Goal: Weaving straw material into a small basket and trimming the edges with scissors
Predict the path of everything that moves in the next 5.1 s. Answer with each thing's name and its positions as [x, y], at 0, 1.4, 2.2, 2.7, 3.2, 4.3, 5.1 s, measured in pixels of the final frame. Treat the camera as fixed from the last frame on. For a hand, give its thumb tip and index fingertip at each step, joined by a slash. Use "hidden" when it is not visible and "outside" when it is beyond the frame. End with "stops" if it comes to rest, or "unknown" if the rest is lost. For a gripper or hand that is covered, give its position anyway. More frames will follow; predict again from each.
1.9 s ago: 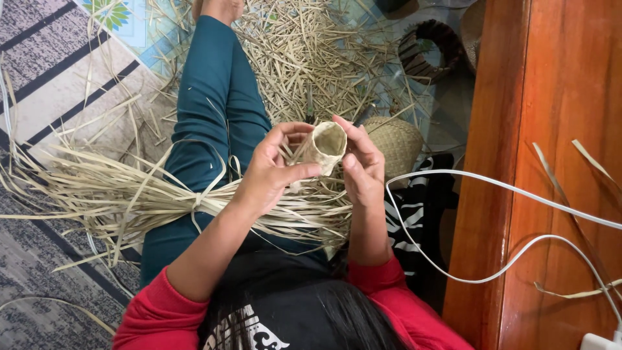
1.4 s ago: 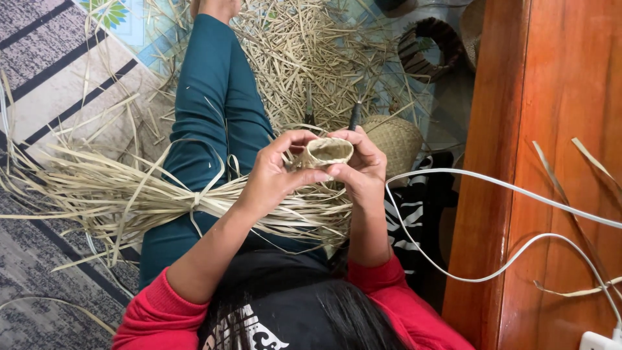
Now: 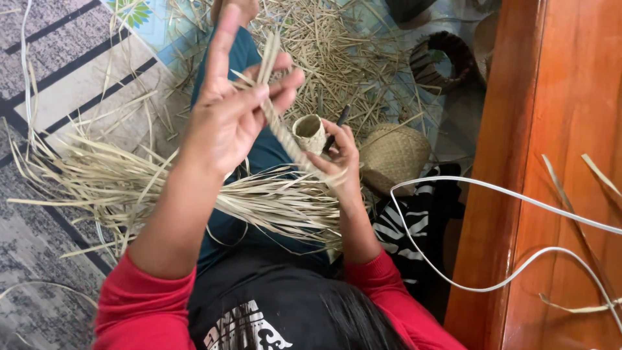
small woven straw basket: [310, 134] [270, 155] [266, 152] [269, 154] [276, 158] [268, 174] [280, 163]
braided straw strip: [282, 131] [222, 120] [233, 122] [249, 113] [265, 120] [283, 132] [265, 136]
black-handled metal weaving tool: [337, 126] [294, 129] [294, 123] [295, 122] [297, 121] [307, 131] [314, 136]
left hand: [269, 89]/[238, 21] [233, 116]/[229, 94] [266, 156]/[238, 104] [273, 158]/[268, 125] [288, 175]/[266, 121] [264, 182]/[267, 121] [273, 178]/[231, 106]
right hand: [302, 155]/[318, 122] [267, 177]/[278, 140] [260, 177]/[276, 139] [268, 184]/[281, 137] [286, 177]/[287, 161] [295, 175]/[297, 153] [309, 164]/[308, 169]

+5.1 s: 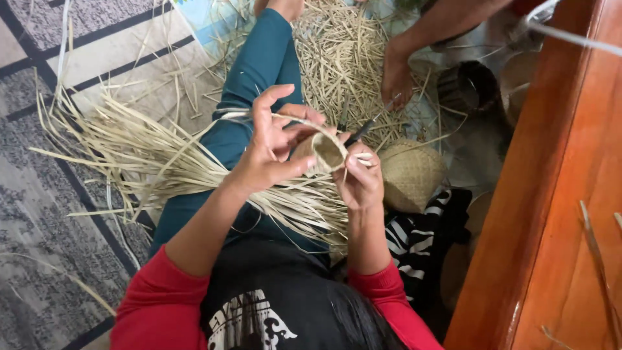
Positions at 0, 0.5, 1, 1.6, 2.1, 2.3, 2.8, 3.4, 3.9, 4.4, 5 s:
small woven straw basket: [323, 154] [331, 146] [345, 148] [344, 156] [348, 157] [341, 157] [334, 150] [330, 150] [328, 142] [329, 149] [322, 145]
braided straw strip: [313, 125] [322, 112] [333, 107] [331, 122] [347, 129] [351, 119] [343, 109] [336, 110] [334, 108] [320, 102] [302, 111]
black-handled metal weaving tool: [358, 134] [361, 132] [374, 129] [383, 131] [377, 130] [364, 133] [359, 130] [358, 134] [359, 135] [368, 142] [388, 151]
left hand: [316, 166]/[291, 90] [323, 154]/[289, 91] [329, 155]/[301, 85] [280, 34]/[308, 44] [318, 150]/[323, 136] [328, 150]/[327, 135] [327, 138]/[320, 126] [319, 141]/[311, 132] [324, 152]/[310, 131] [314, 150]/[325, 137] [306, 148]/[306, 155]
right hand: [347, 160]/[345, 166] [352, 147]/[349, 148] [363, 147]/[365, 151] [363, 157]/[371, 161] [367, 155]/[370, 159] [362, 151]/[360, 157] [351, 144]/[352, 149] [348, 145]/[352, 151] [340, 148]/[348, 151] [328, 152]/[342, 159] [371, 183]/[347, 169]

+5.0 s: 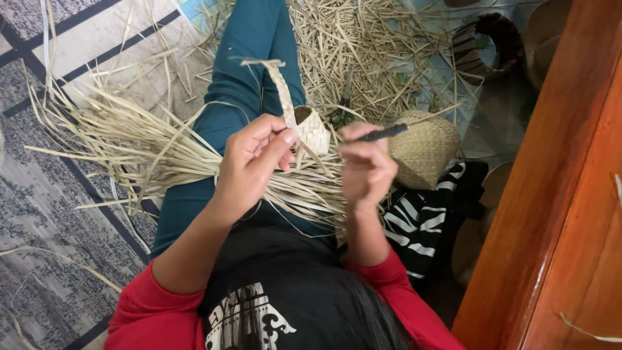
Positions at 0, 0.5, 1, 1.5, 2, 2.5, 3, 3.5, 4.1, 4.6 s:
small woven straw basket: [310, 130] [305, 126] [312, 132] [307, 137] [296, 137] [294, 140] [291, 138] [294, 138] [293, 145] [295, 147]
braided straw strip: [284, 93] [265, 86] [261, 99] [244, 98] [232, 108] [231, 109] [228, 110] [257, 93] [262, 95] [253, 103]
black-handled metal weaving tool: [387, 132] [380, 131] [377, 125] [388, 123] [359, 162] [334, 162] [351, 168] [325, 174] [334, 171] [334, 166]
left hand: [292, 136]/[293, 142] [290, 143]/[287, 154] [309, 152]/[304, 158] [294, 150]/[298, 144] [281, 156]/[283, 143] [287, 160]/[290, 145] [282, 153]/[288, 141] [291, 155]/[286, 165] [291, 157]/[288, 169] [290, 155]/[271, 187]
right hand: [368, 169]/[342, 153] [368, 187]/[352, 172] [321, 160]/[322, 158] [358, 176]/[345, 166] [352, 176]/[347, 142] [346, 172]/[326, 156] [332, 175]/[329, 150] [294, 167]/[300, 167] [303, 170]/[308, 174] [302, 166]/[309, 173]

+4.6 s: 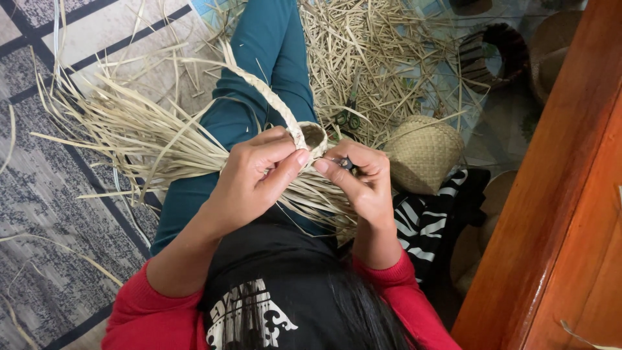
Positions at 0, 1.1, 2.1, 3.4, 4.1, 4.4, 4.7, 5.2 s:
braided straw strip: [271, 98] [273, 99] [241, 112] [235, 123] [234, 126] [234, 125] [228, 129] [243, 117]
black-handled metal weaving tool: [346, 164] [351, 166] [342, 158] [336, 167] [331, 171] stops
left hand: [305, 151]/[284, 181] [311, 151]/[304, 170] [300, 160]/[312, 146] [298, 165]/[310, 156] [297, 171]/[309, 162] [295, 168]/[311, 153] [301, 167]/[310, 155] [300, 168]/[311, 162]
right hand: [314, 163]/[321, 170] [318, 162]/[325, 170] [350, 164]/[337, 150] [347, 173]/[333, 161] [343, 178]/[330, 168] [348, 173]/[333, 163] [349, 174]/[331, 162] [335, 171]/[331, 163]

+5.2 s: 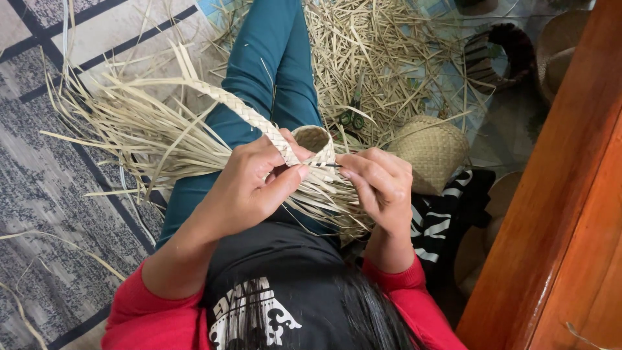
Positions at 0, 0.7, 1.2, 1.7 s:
braided straw strip: [249, 114] [201, 122] [214, 106] [204, 127]
black-handled metal weaving tool: [333, 165] [337, 152] stops
left hand: [304, 165]/[316, 160] [285, 147]/[305, 139] [287, 144]/[287, 145] [288, 146]/[279, 158]

